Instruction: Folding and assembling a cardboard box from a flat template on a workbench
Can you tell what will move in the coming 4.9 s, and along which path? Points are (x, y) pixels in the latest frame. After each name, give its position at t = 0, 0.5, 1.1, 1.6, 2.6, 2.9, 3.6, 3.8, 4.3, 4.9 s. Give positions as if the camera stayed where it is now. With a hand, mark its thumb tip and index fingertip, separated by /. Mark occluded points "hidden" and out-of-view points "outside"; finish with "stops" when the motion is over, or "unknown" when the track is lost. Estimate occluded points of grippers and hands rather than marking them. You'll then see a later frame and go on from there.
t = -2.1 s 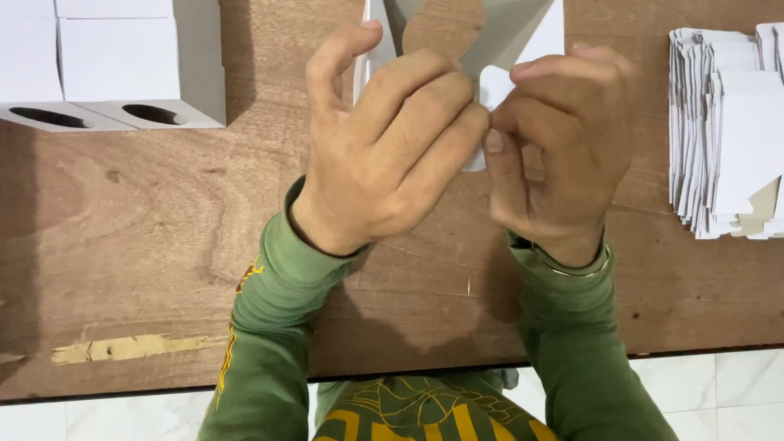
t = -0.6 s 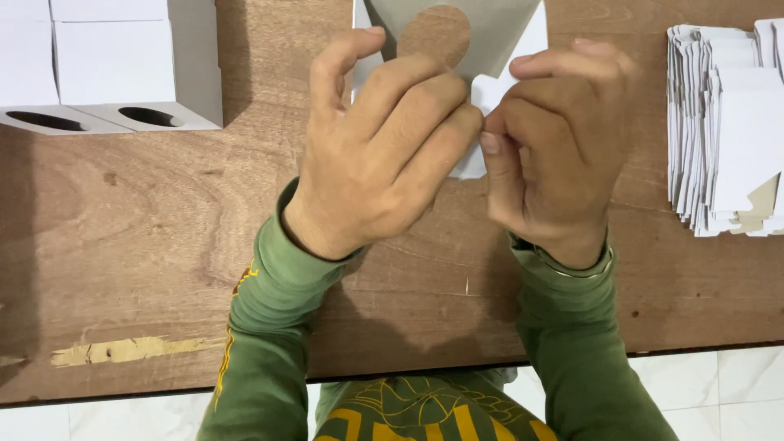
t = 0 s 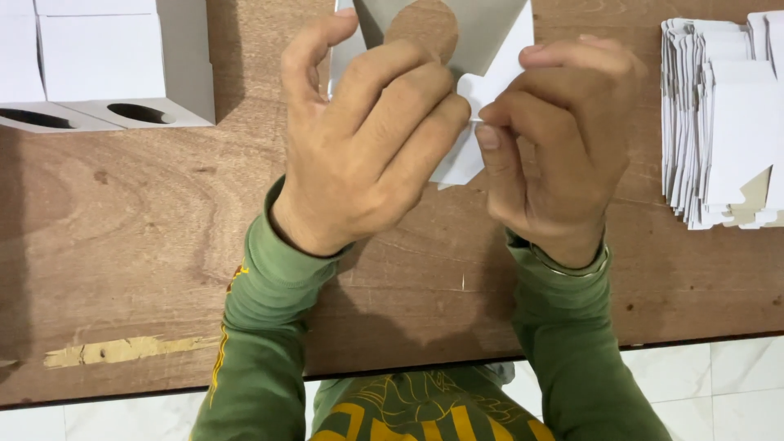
white cardboard box with oval window: (435, 71) (435, 61) (408, 57) (409, 55) (407, 67) (407, 76) (406, 68) (403, 68) (410, 66) (450, 69)
left hand: (449, 94)/(453, 107) (454, 102)/(465, 111) (437, 93)/(446, 97) (443, 113)/(459, 111) (445, 116)/(461, 113) (438, 113)/(453, 113) (416, 100)/(436, 100) (410, 94)/(431, 94) (417, 86)/(429, 91) (408, 85)/(418, 84)
right hand: (494, 123)/(494, 117) (500, 120)/(494, 120) (485, 112)/(485, 106) (489, 121)/(489, 114) (491, 121)/(491, 121) (490, 120)/(484, 117) (489, 121)/(491, 108) (487, 118)/(492, 106) (497, 115)/(502, 102) (546, 113)/(544, 98)

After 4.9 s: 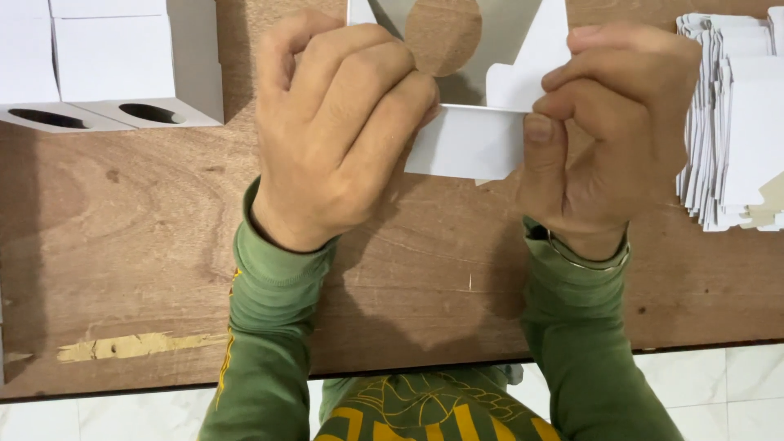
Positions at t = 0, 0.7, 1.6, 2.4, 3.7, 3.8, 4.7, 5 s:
white cardboard box with oval window: (457, 71) (460, 73) (433, 71) (502, 70) (490, 17) (487, 17) outside (465, 87)
left hand: (415, 88)/(425, 86) (393, 72)/(400, 71) (412, 129)/(386, 76) (480, 146)/(480, 33) (414, 53)/(409, 58) (411, 61)/(408, 51) (477, 149)/outside (423, 225)/outside
right hand: (554, 116)/(552, 101) (554, 114)/(554, 101) (531, 111)/(548, 97) (606, 84)/(598, 77) (556, 78)/(561, 67) (561, 77)/(561, 68) (507, 145)/(532, 126) (589, 107)/(627, 56)

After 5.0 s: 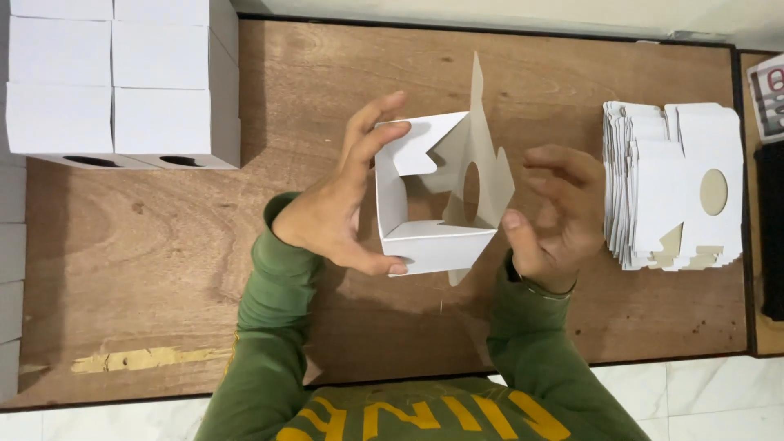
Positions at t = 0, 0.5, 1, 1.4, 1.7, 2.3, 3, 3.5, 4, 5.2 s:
white cardboard box with oval window: (439, 190) (429, 243) (433, 215) (415, 208) (433, 224) (423, 233) (423, 244) (414, 247) (417, 262) (434, 252)
left hand: (409, 270)/(408, 127) (365, 302)/(391, 152) (392, 239)/(388, 161) (406, 295)/(343, 246) (404, 266)/(394, 251) (395, 257)/(389, 247) (400, 269)/(385, 250) (393, 271)/(387, 264) (390, 285)/(382, 291) (397, 257)/(380, 263)
right hand: (512, 205)/(531, 181) (479, 228)/(491, 197) (475, 230)/(472, 213) (452, 237)/(444, 227) (461, 255)/(456, 253) (434, 259)/(450, 250) (435, 270)/(464, 249) (426, 265)/(452, 250) (424, 289)/(459, 282) (447, 257)/(481, 254)

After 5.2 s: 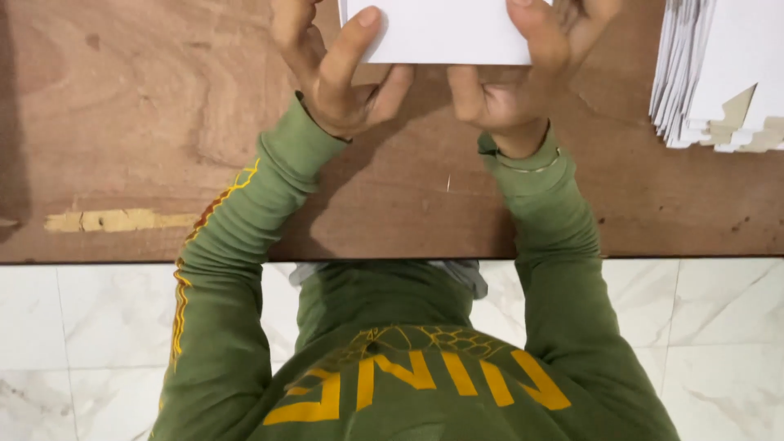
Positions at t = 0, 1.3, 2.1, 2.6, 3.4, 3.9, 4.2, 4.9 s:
white cardboard box with oval window: (443, 18) outside outside outside outside outside outside outside
left hand: (394, 47)/(367, 17) outside outside outside outside outside outside outside
right hand: (461, 43)/(510, 6) outside outside outside outside outside outside outside

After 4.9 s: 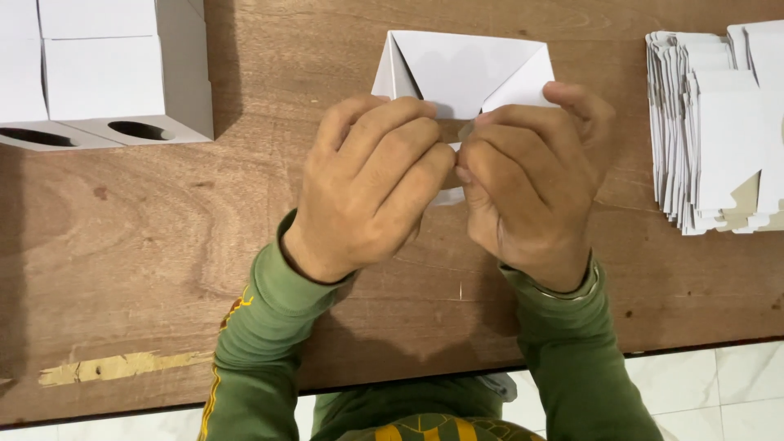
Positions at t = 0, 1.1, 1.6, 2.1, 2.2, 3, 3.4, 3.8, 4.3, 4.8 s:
white cardboard box with oval window: (463, 114) (449, 107) (436, 116) (439, 109) (438, 108) (436, 108) (429, 112) (429, 116) (407, 108) (404, 105)
left hand: (444, 154)/(443, 154) (437, 150)/(439, 161) (427, 152)/(433, 159) (426, 146)/(437, 156) (426, 145)/(434, 156) (430, 144)/(437, 154) (423, 144)/(435, 155) (427, 150)/(437, 157) (416, 141)/(423, 144) (433, 155)/(439, 157)
right hand: (479, 147)/(471, 165) (469, 156)/(466, 164) (465, 157)/(461, 165) (466, 155)/(463, 159) (460, 157)/(459, 161) (464, 154)/(463, 158) (463, 151)/(461, 159) (464, 161)/(461, 160) (464, 150)/(460, 148) (473, 152)/(466, 152)

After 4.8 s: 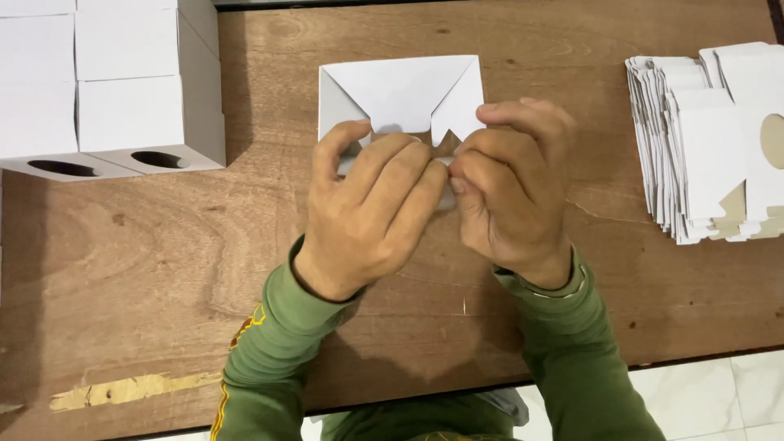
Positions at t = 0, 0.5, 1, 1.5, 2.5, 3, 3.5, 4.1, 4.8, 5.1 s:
white cardboard box with oval window: (402, 129) (379, 131) (377, 125) (397, 132) (418, 148) (427, 143) (434, 122) (465, 142) (448, 114) (480, 69)
left hand: (429, 171)/(435, 173) (415, 171)/(426, 164) (422, 164)/(432, 170) (440, 169)/(435, 173) (413, 168)/(427, 166) (409, 166)/(423, 161) (422, 162)/(431, 163) (421, 151)/(427, 154) (372, 141)/(375, 142) (399, 153)/(356, 103)
right hand: (465, 167)/(459, 169) (456, 172)/(458, 159) (456, 168)/(452, 169) (457, 182)/(457, 167) (460, 169)/(465, 165) (457, 163)/(458, 165) (452, 160)/(452, 159) (461, 153)/(466, 158) (525, 139)/(528, 139) (535, 148)/(536, 137)

